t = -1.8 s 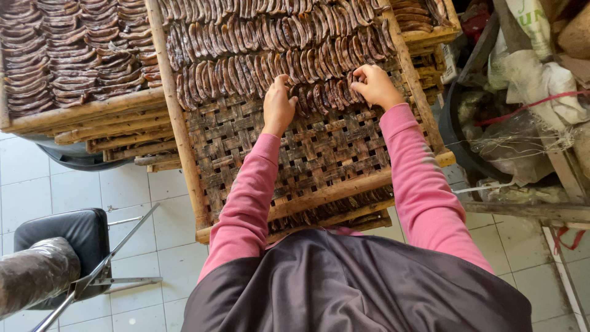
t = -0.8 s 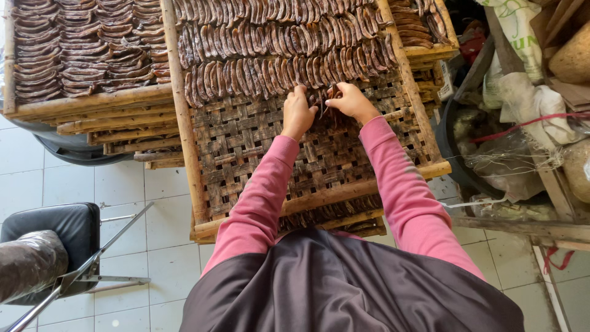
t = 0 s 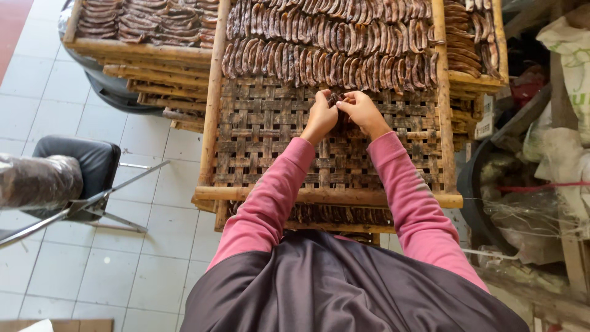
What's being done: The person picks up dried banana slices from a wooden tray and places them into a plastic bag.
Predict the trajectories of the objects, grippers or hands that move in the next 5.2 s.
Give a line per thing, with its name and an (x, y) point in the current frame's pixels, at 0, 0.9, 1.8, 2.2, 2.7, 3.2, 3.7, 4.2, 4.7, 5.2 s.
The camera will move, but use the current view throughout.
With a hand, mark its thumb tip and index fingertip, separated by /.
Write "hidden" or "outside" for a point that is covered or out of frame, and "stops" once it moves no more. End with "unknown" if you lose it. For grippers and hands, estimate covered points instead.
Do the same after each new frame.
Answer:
bunch of dried banana slices: (336, 101) (257, 179) (251, 314) (201, 313) (36, 302) outside outside outside outside outside
left hand: (337, 102)/(327, 90) (264, 182)/(256, 155) (248, 327)/(231, 281) (198, 317)/(181, 287) (31, 305)/(12, 286) outside outside outside outside outside
right hand: (340, 103)/(344, 96) (281, 156)/(274, 149) (286, 272)/(276, 277) (215, 287)/(214, 284) (16, 246)/(20, 249) (42, 203)/(38, 208) (15, 224)/(11, 221) outside outside outside

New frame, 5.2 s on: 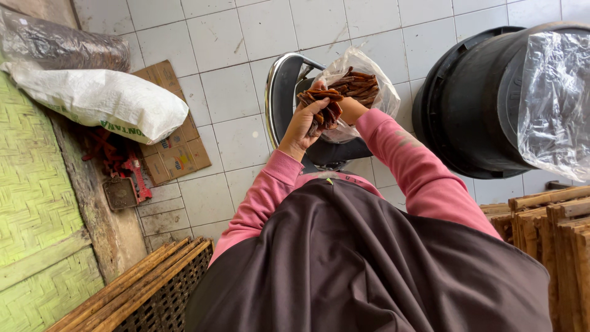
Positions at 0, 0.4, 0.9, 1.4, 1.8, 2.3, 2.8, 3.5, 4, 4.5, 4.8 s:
bunch of dried banana slices: (322, 107) (332, 100) (325, 95) (295, 101) (294, 105) (306, 105) (297, 109) (295, 112) (301, 109) (307, 98) (308, 101)
left hand: (324, 100)/(323, 83) (335, 100)/(332, 81) (336, 99)/(327, 81) (305, 99)/(295, 81) (303, 102)/(292, 84) (316, 103)/(311, 88) (306, 104)/(299, 89) (304, 108)/(297, 92) (308, 112)/(304, 90) (322, 98)/(314, 86) (323, 96)/(316, 91)
right hand: (319, 87)/(311, 81) (332, 82)/(325, 75) (346, 86)/(344, 80) (329, 113)/(325, 108) (331, 113)/(326, 109) (333, 94)/(332, 92) (350, 87)/(344, 86) (332, 106)/(329, 101) (330, 108)/(330, 109) (329, 103)/(325, 90) (327, 103)/(324, 92)

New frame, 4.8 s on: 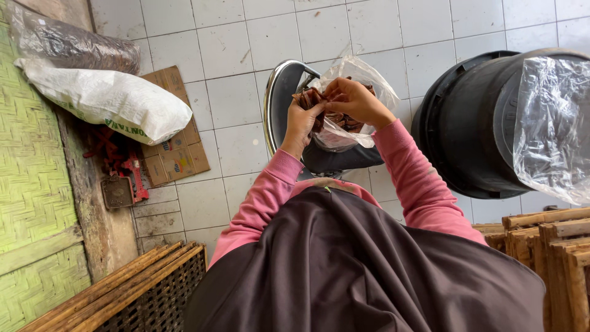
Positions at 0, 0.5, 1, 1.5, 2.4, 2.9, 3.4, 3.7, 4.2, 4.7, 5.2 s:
bunch of dried banana slices: (311, 104) (322, 124) (304, 112) (296, 112) (303, 105) (307, 107) (314, 99) (317, 102) (297, 115) (304, 112) (308, 108)
left hand: (325, 100)/(318, 95) (318, 138)/(325, 118) (309, 105)/(304, 93) (308, 103)/(298, 93) (313, 96)/(306, 89) (301, 101)/(303, 93) (315, 98)/(314, 84) (316, 100)/(315, 85) (297, 105)/(295, 96) (307, 103)/(304, 95) (306, 97)/(306, 89)
right hand: (329, 106)/(326, 96) (324, 113)/(322, 107) (325, 102)/(324, 102) (337, 102)/(334, 100) (339, 95)/(337, 89) (332, 107)/(327, 107) (330, 105)/(329, 97) (336, 102)/(332, 93) (330, 104)/(326, 103) (328, 93)/(326, 93) (347, 80)/(337, 79)

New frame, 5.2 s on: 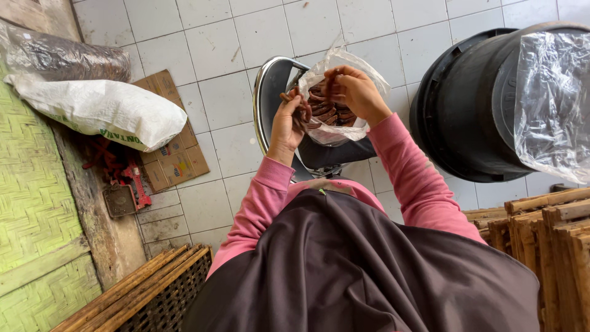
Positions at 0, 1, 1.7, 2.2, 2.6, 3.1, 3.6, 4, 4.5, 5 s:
bunch of dried banana slices: (300, 109) (300, 111) (296, 123) (299, 116) (312, 106) (295, 118) (295, 126) (303, 124) (306, 121) (292, 126)
left hand: (297, 98)/(296, 90) (304, 107)/(299, 99) (292, 109)/(292, 101) (299, 108)/(298, 101) (314, 99)/(309, 93) (292, 107)/(287, 103) (294, 115)/(288, 109) (303, 112)/(299, 107) (308, 109)/(300, 104) (288, 115)/(283, 104)
right hand: (337, 79)/(327, 78) (324, 93)/(320, 93) (318, 97)/(313, 91) (320, 94)/(323, 90) (336, 82)/(332, 85) (325, 99)/(326, 93) (325, 96)/(313, 89) (326, 100)/(317, 94) (332, 103)/(327, 100) (322, 86)/(320, 83)

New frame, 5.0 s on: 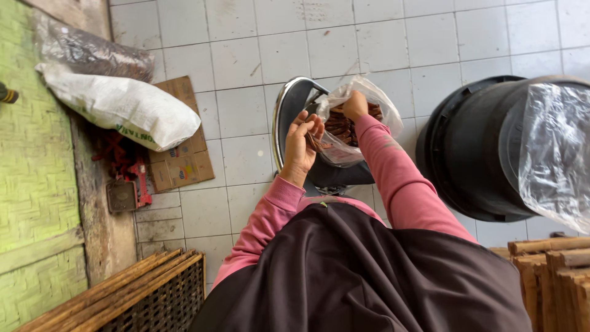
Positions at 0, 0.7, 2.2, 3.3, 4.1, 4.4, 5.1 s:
bunch of dried banana slices: (312, 134) (325, 123) (322, 142) hidden hidden hidden hidden
clear plastic bag of banana slices: (354, 120) (354, 120) (354, 120) (350, 108) (355, 105) (354, 106) (351, 112)
left hand: (310, 122)/(306, 112) (319, 112)/(314, 96) (328, 141)/(314, 125) (361, 148)/(356, 126) (353, 146)/(357, 143) (353, 146)/(359, 142) (349, 98)/(335, 72)
right hand: (342, 101)/(340, 98) (341, 124)/(338, 126) (355, 104)/(354, 100) (367, 120)/(371, 119) (361, 141)/(362, 138) (360, 137)/(361, 135) (362, 102)/(350, 98)

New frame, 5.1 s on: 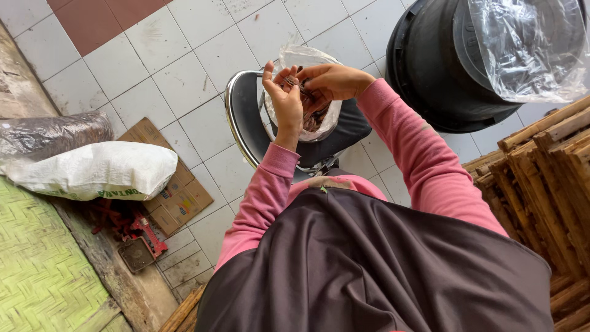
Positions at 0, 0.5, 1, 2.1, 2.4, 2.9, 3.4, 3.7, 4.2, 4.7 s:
clear plastic bag of banana slices: (302, 97) (297, 95) (293, 102) (350, 92) stops
left hand: (297, 83)/(271, 63) (334, 135)/(327, 110) (336, 153)/(341, 137) (343, 86)/(349, 65) (353, 101)/(360, 80) (440, 249)/(473, 243) (558, 267)/outside outside outside outside
right hand: (309, 83)/(296, 83) (309, 89)/(306, 89) (316, 104)/(316, 104) (455, 117)/(457, 110) (384, 227)/(385, 222) (454, 285)/(494, 317) outside outside outside outside

